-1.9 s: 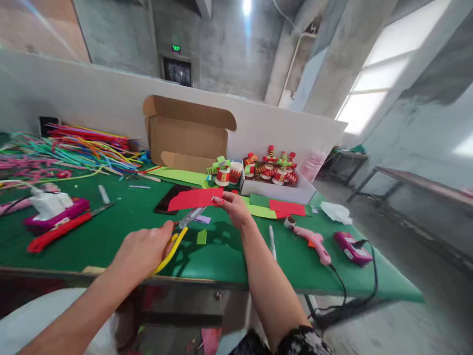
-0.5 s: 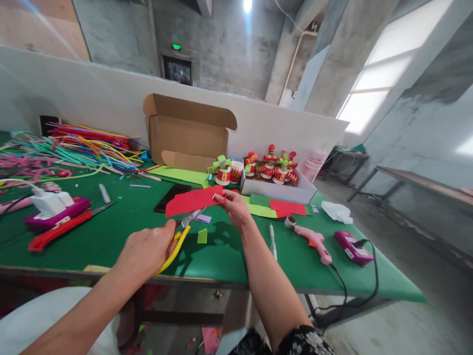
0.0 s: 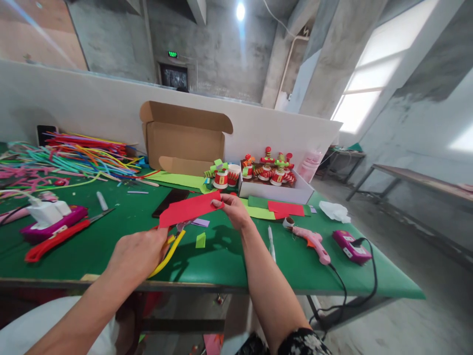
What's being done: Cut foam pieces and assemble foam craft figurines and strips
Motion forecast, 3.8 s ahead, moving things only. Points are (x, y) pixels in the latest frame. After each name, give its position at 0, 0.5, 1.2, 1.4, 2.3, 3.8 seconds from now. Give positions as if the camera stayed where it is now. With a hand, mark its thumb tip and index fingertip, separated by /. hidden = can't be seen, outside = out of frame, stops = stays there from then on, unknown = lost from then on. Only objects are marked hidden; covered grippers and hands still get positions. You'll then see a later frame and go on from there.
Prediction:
long red foam strip: (190, 209) (189, 214) (190, 214) (190, 215) (189, 216) (187, 219)
left hand: (162, 238)/(162, 240) (162, 243)/(160, 250) (165, 245)/(162, 255) (165, 245)/(163, 253) (165, 245)/(161, 256) (174, 247)/(174, 251)
right hand: (212, 201)/(210, 201) (209, 206)/(209, 207) (210, 202)/(210, 206) (209, 204)/(209, 207) (210, 204)/(210, 207) (206, 209)/(206, 211)

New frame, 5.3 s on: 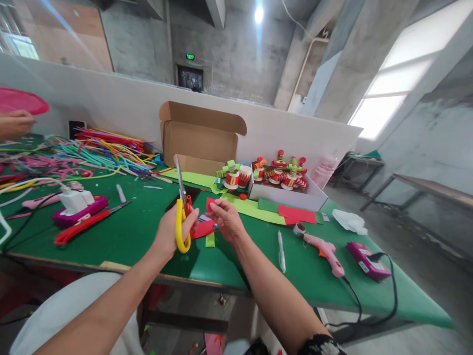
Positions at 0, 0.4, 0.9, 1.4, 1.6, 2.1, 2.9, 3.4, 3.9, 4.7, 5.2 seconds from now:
yellow and red handled scissors: (183, 201) (200, 219) (197, 220) stops
small red foam circle: (210, 204) (233, 192) (233, 194) (232, 194) (232, 194) (231, 195) stops
left hand: (202, 208)/(193, 217) (186, 233)/(188, 224) (185, 231)/(188, 225) (188, 233)/(189, 228) (187, 232)/(189, 228) (188, 234)/(190, 229) stops
right hand: (209, 204)/(213, 206) (231, 190)/(234, 195) (232, 192)/(237, 197) (230, 194)/(235, 198) (230, 195)/(234, 198) (231, 195)/(234, 198) (230, 195)/(234, 199) (229, 195)/(234, 198) (229, 194)/(234, 198) stops

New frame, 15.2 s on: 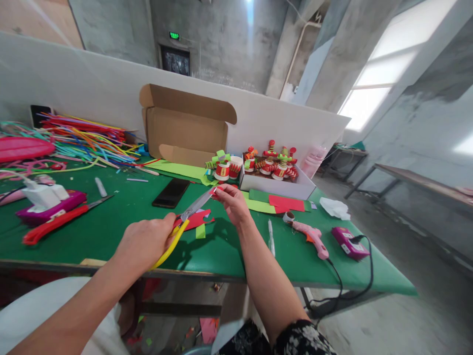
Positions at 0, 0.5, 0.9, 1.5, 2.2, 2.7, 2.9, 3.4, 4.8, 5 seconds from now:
yellow and red handled scissors: (183, 217) (183, 217) (183, 217) (183, 217) (183, 217) (184, 218) (184, 217) (176, 203) (232, 264) (209, 247)
small red foam circle: (215, 192) (215, 192) (215, 193) (215, 193) (215, 193) (215, 193) (215, 193) (221, 189) (244, 293) (250, 285)
left hand: (170, 229)/(171, 228) (169, 230)/(170, 228) (169, 230)/(170, 228) (169, 229)/(169, 228) (169, 230)/(171, 228) (170, 230)/(172, 228) (169, 231)/(172, 227) (183, 217)/(177, 225) (244, 276)/(227, 274) (206, 254)/(192, 255)
right hand: (215, 189)/(217, 191) (214, 190)/(216, 192) (213, 190)/(216, 192) (214, 190)/(215, 192) (213, 191)/(215, 192) (213, 191)/(215, 192) (214, 191)/(215, 192) (220, 187)/(222, 187) (247, 298)/(248, 298) (254, 291)/(253, 293)

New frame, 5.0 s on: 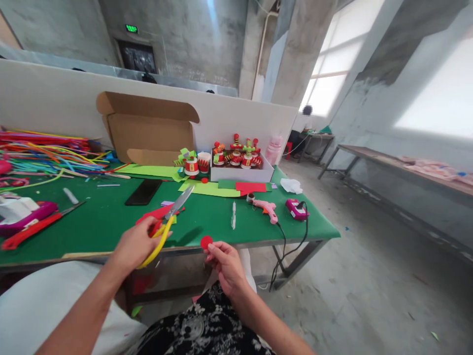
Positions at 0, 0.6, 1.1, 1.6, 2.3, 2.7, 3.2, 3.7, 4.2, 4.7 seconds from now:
yellow and red handled scissors: (167, 218) (131, 211) (127, 197) (108, 208) (110, 199) stops
small red foam circle: (206, 243) (213, 239) (224, 246) (209, 230) (207, 184) (205, 186) (209, 189) stops
pink hot glue gun: (267, 207) (267, 207) (267, 207) (267, 207) (267, 207) (267, 207) (267, 207) (269, 206) (255, 196) (229, 198)
left hand: (172, 229)/(161, 232) (123, 221)/(118, 220) (124, 205)/(118, 205) (109, 210)/(103, 214) (211, 183)/(207, 188) (207, 185)/(204, 189) (211, 187)/(208, 191) stops
right hand: (207, 244)/(210, 249) (214, 243)/(219, 246) (227, 250)/(229, 253) (211, 233)/(211, 237) (217, 201)/(216, 202) (252, 204)/(249, 209) (286, 211)/(283, 216) (276, 215)/(276, 215) (254, 199)/(253, 205) (226, 206)/(226, 202)

